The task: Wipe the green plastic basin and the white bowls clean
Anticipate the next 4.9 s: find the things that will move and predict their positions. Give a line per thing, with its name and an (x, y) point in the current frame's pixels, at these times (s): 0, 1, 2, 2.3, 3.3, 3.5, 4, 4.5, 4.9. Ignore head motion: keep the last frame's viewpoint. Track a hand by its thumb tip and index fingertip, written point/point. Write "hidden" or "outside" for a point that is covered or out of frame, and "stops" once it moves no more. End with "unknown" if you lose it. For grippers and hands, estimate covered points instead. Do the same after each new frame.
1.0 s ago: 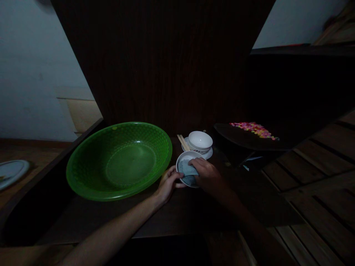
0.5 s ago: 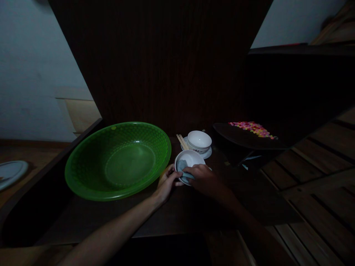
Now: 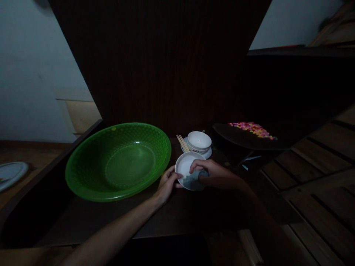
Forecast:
light blue cloth: (195, 178) (203, 201) (205, 163) (189, 170) (201, 159) (194, 162) (188, 173) (194, 169) (187, 175)
left hand: (181, 175)/(183, 168) (180, 173)/(182, 167) (183, 175)/(179, 163) (184, 175)/(180, 163) (184, 171)/(180, 162) (187, 175)/(183, 163) (184, 172)/(184, 162) stops
right hand: (200, 178)/(192, 174) (188, 199)/(186, 182) (209, 166)/(203, 164) (196, 173)/(190, 174) (201, 161)/(203, 159) (194, 161)/(197, 163) (188, 176)/(187, 177) (205, 172)/(199, 173) (191, 173)/(189, 176)

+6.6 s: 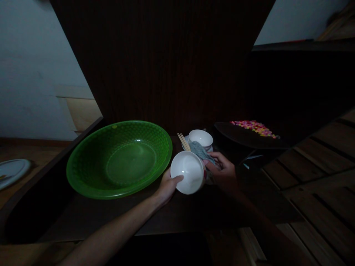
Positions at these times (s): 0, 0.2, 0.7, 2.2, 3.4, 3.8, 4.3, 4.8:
light blue cloth: (202, 154) (201, 155) (200, 152) (204, 158) (201, 150) (200, 150) (186, 159) (184, 160)
left hand: (186, 176)/(183, 166) (188, 176)/(183, 165) (181, 178)/(182, 164) (188, 175)/(186, 163) (196, 191)/(194, 196) (195, 190)/(193, 196) (192, 186)/(187, 193) (192, 184)/(185, 192)
right hand: (204, 161)/(204, 156) (203, 160)/(203, 155) (203, 160)/(202, 156) (193, 184)/(205, 158) (206, 154)/(201, 149) (206, 151)/(199, 146) (193, 178)/(180, 166) (197, 176)/(186, 164)

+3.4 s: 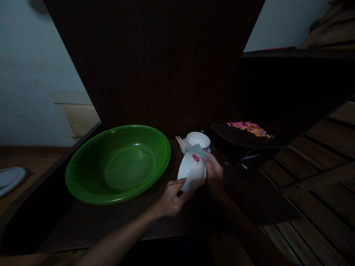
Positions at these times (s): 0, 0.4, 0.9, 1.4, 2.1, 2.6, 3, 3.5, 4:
white bowl with pink flowers: (192, 171) (191, 171) (186, 178) (186, 177) (185, 169) (185, 173) (187, 175) (187, 182) (184, 184)
light blue cloth: (199, 152) (197, 151) (184, 161) (182, 162) (194, 153) (194, 167) (210, 167) (178, 161) (180, 173)
left hand: (195, 192)/(193, 197) (194, 192)/(192, 197) (191, 187)/(187, 195) (190, 186)/(184, 194) (182, 176)/(187, 181) (180, 169)/(186, 168) (179, 167)/(187, 167) (175, 164)/(183, 167) (177, 166)/(181, 173)
right hand: (204, 155)/(199, 150) (203, 153)/(197, 147) (191, 180)/(178, 168) (195, 177)/(184, 166) (200, 160)/(194, 153) (196, 186)/(193, 173) (222, 165)/(215, 158) (187, 166)/(177, 163) (189, 189)/(175, 188)

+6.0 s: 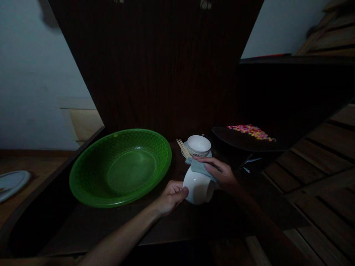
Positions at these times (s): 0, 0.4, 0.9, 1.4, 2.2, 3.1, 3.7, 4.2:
white bowl with pink flowers: (197, 186) (198, 186) (195, 186) (194, 191) (192, 181) (192, 184) (188, 185) (188, 180)
light blue cloth: (201, 168) (201, 167) (196, 169) (186, 178) (200, 159) (195, 158) (186, 165) (199, 159)
left hand: (189, 189)/(198, 198) (187, 192)/(193, 201) (189, 190)/(195, 179) (192, 197)/(192, 187) (191, 199)/(191, 184) (190, 193)/(189, 183) (188, 181)/(190, 176) (184, 184)/(183, 184)
right hand: (206, 163)/(197, 163) (206, 167)/(196, 159) (198, 166)/(195, 162) (187, 175)/(187, 173) (201, 156)/(199, 159) (196, 156)/(199, 159) (187, 164)/(189, 164) (200, 156)/(195, 154)

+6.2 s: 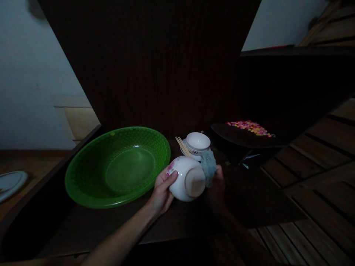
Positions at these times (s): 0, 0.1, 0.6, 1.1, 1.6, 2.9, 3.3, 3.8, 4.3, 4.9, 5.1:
light blue cloth: (208, 166) (209, 171) (195, 171) (201, 174) (196, 171) (195, 168) (194, 177) (206, 184) (197, 175) (195, 179) (204, 177)
left hand: (178, 171)/(181, 160) (177, 170)/(180, 159) (182, 175)/(182, 161) (182, 176)/(182, 165) (184, 178)/(183, 165) (190, 186)/(186, 178) (186, 183)/(185, 174) (183, 176)/(183, 170) (184, 178)/(183, 173) stops
right hand: (209, 169)/(206, 170) (211, 172)/(206, 172) (199, 173)/(201, 177) (204, 178)/(203, 180) (203, 174)/(203, 169) (198, 172)/(195, 156) (200, 180)/(191, 170) (212, 185)/(205, 177) (197, 184)/(200, 174) (201, 189)/(195, 186) (204, 181)/(202, 177)

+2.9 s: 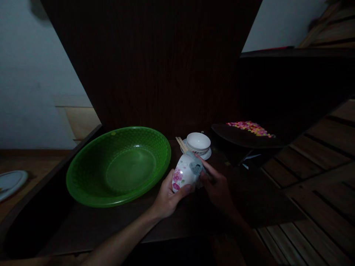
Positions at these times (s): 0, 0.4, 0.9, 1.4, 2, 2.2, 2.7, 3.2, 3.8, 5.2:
light blue cloth: (196, 168) (194, 176) (207, 184) (198, 174) (196, 179) (204, 177) (206, 174) (214, 171) (221, 169) (187, 180)
left hand: (191, 185)/(187, 177) (187, 182)/(186, 173) (183, 176)/(183, 170) (185, 177)/(184, 173) (182, 175)/(181, 170) (182, 177)/(182, 173) (189, 182)/(186, 177) (189, 179)/(185, 177) (188, 177)/(186, 173) (181, 171)/(182, 166)
right hand: (199, 172)/(196, 156) (201, 180)/(192, 170) (212, 184)/(206, 177) (198, 183)/(201, 174) (201, 189)/(196, 185) (205, 181)/(203, 177) (208, 167)/(208, 171) (221, 156)/(222, 160) (228, 141)/(224, 147) (184, 202)/(182, 188)

